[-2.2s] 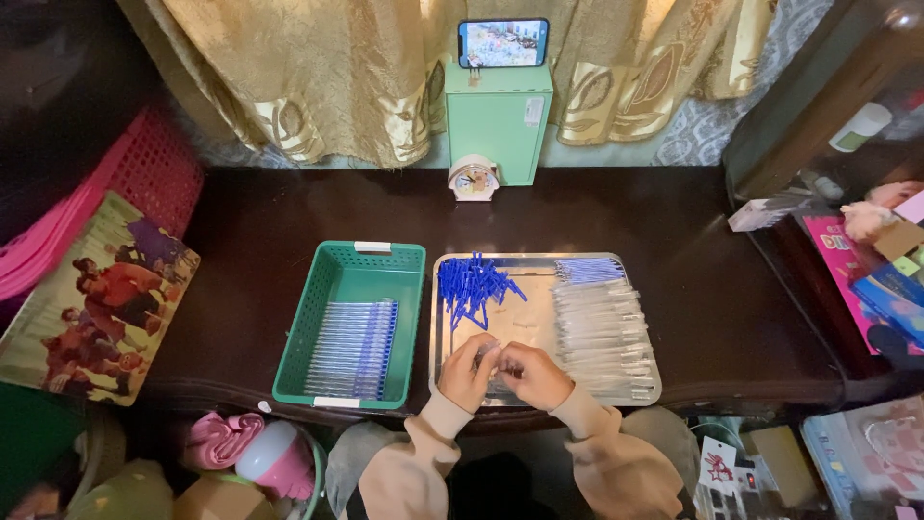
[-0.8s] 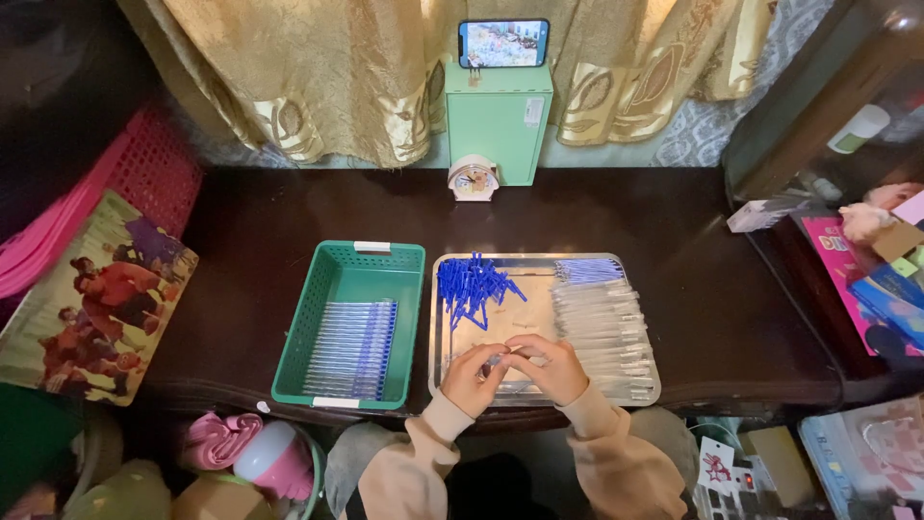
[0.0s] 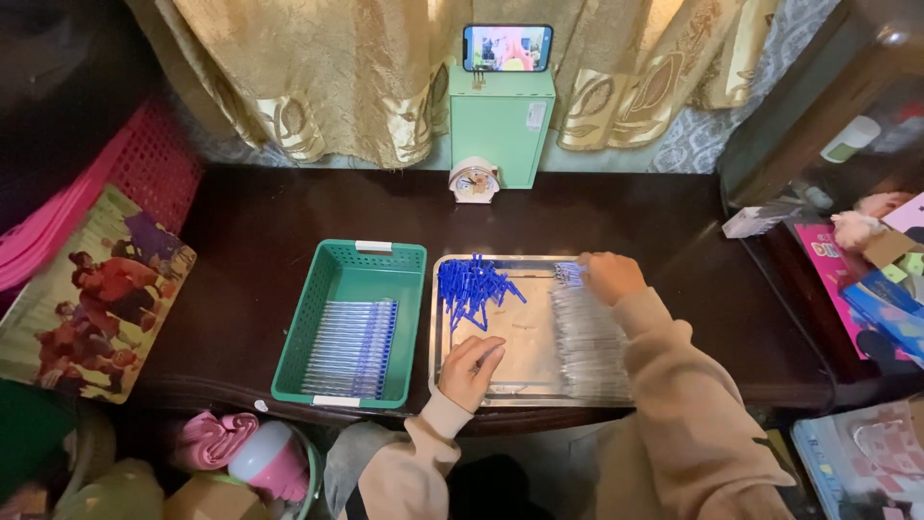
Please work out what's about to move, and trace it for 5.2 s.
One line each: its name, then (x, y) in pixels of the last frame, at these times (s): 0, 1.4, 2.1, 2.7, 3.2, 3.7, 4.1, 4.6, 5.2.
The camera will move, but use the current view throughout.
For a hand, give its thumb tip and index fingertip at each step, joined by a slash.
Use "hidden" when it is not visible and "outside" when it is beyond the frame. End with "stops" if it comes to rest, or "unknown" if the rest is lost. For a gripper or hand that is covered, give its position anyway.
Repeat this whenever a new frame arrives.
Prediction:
blue ink refill: hidden (580, 266) (559, 294) (538, 332) (527, 338) (515, 336) hidden hidden hidden
right hand: (584, 274)/(583, 266) (603, 271)/(591, 271) (543, 298)/(540, 295) (525, 338)/(522, 332) (520, 343)/(513, 332) (520, 338)/(513, 315) (522, 337)/(514, 318) (522, 312)/(516, 300) (521, 303)/(519, 280)

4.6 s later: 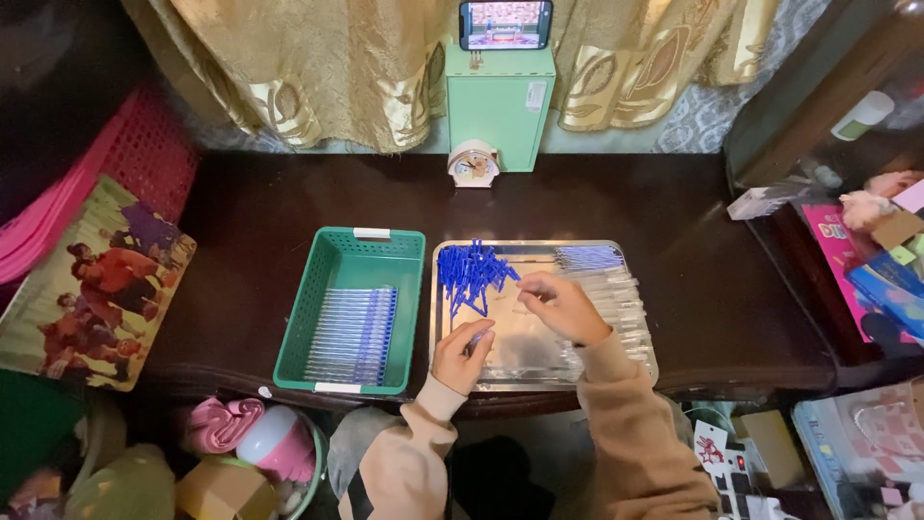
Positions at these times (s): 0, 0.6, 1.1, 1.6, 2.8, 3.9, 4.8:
blue pen clicker: hidden (514, 273) (514, 273) (520, 272) (513, 326) (510, 326) (490, 340)
right hand: (522, 296)/(516, 284) (521, 286)/(520, 263) (517, 286)/(522, 269) (520, 285)/(530, 275) (504, 327)/(501, 319) (498, 328)/(495, 321) (494, 337)/(477, 316)

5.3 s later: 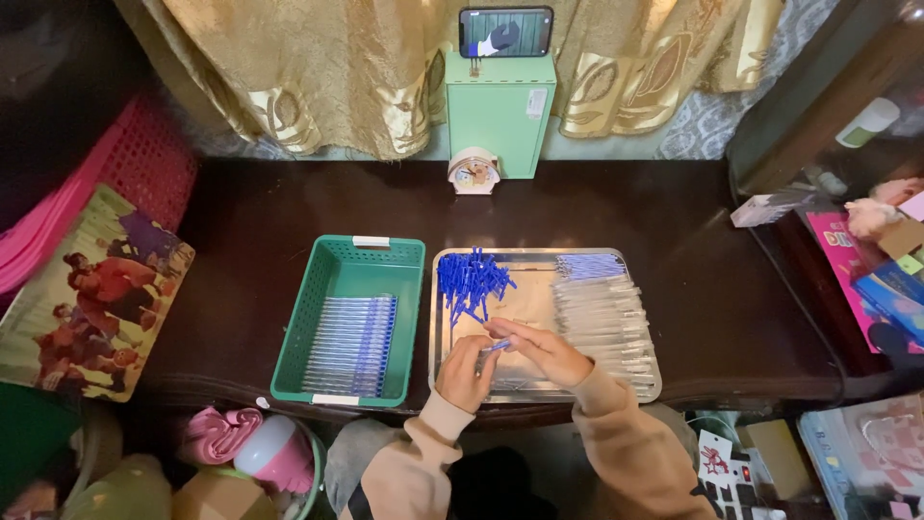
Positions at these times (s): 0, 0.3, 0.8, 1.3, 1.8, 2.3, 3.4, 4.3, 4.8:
clear pen barrel: (494, 347) (491, 344) (359, 294) (356, 291) (357, 294) (359, 293) (365, 297) (365, 298) hidden
left hand: (499, 352)/(494, 346) (489, 351)/(490, 342) (361, 300)/(364, 300) (352, 297)/(355, 291) (350, 299)/(357, 295) (354, 298)/(360, 294) (355, 301)/(359, 299) (359, 298)/(364, 290) (373, 295)/(379, 288)
right hand: (510, 338)/(489, 318) (517, 343)/(493, 323) (516, 383)/(492, 330) (516, 379)/(494, 326) (516, 378)/(494, 330) stops

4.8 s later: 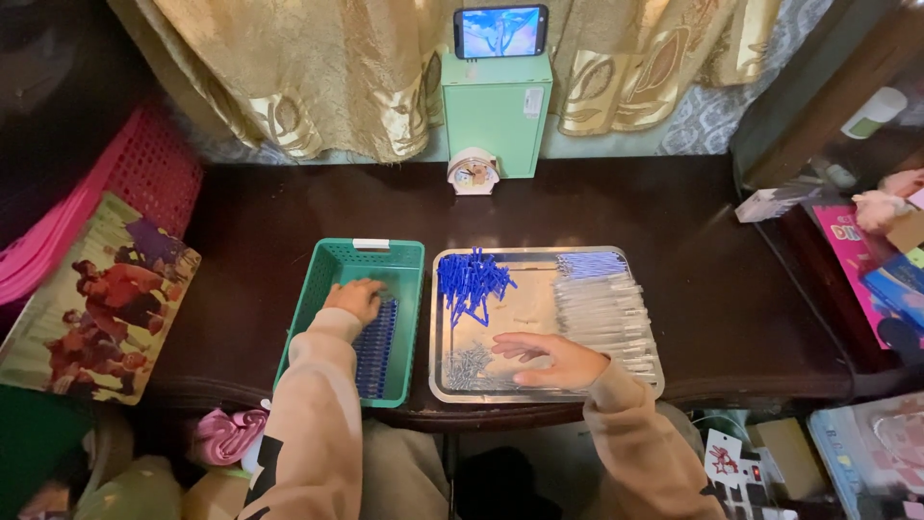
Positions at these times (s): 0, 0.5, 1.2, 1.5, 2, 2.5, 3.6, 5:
left hand: (376, 297)/(383, 290) (379, 302)/(382, 294) (376, 288)/(385, 279) (460, 295)/(472, 287) (575, 338)/(569, 328) (581, 330)/(577, 324) (503, 368)/(508, 361) (483, 329)/(487, 304)
right hand: (515, 382)/(496, 337) (515, 381)/(496, 337) (518, 374)/(498, 331) (555, 344)/(537, 305) (568, 334)/(555, 299) (563, 336)/(543, 309) (557, 336)/(538, 311) (490, 376)/(480, 352)

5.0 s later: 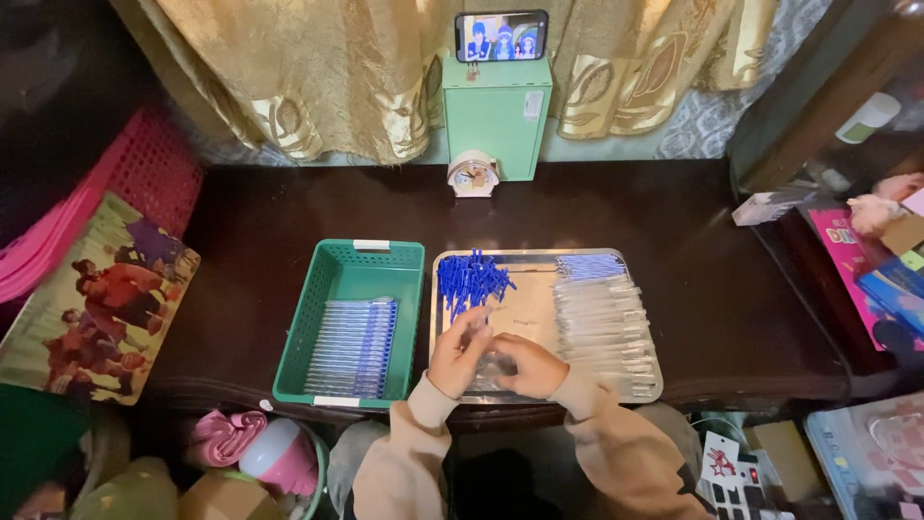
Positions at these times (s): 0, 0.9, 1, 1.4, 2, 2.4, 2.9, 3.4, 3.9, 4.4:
clear pen barrel: (471, 335) (471, 346) (471, 348) (472, 350) (469, 348) (472, 343) (482, 350) stops
left hand: (484, 331)/(488, 307) (489, 338)/(496, 329) (490, 338)/(497, 329) (491, 339)/(497, 332) (481, 334)/(489, 318) (485, 338)/(489, 332) (498, 347)/(500, 342) stops
right hand: (491, 379)/(480, 355) (492, 375)/(489, 368) (491, 376)/(488, 368) (490, 376)/(488, 369) (495, 368)/(493, 362) (509, 338)/(500, 338) (505, 340)/(506, 326) (504, 334)/(507, 325) (497, 337)/(501, 328) (524, 314)/(525, 307)

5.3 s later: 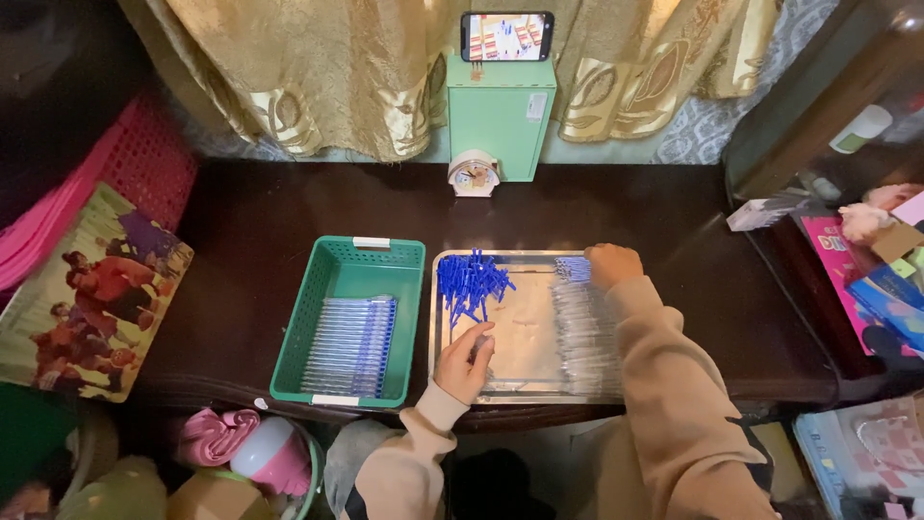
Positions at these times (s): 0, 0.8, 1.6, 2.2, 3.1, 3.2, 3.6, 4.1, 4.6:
blue ink refill: hidden hidden (574, 264) (547, 306) (523, 328) (522, 327) (523, 327) (523, 328) (508, 333)
right hand: (597, 266)/(588, 262) (598, 267)/(589, 261) (588, 273)/(585, 268) (546, 310)/(542, 303) (523, 333)/(519, 322) (521, 330)/(517, 321) (521, 332)/(516, 321) (519, 334)/(516, 323) (510, 342)/(503, 313)

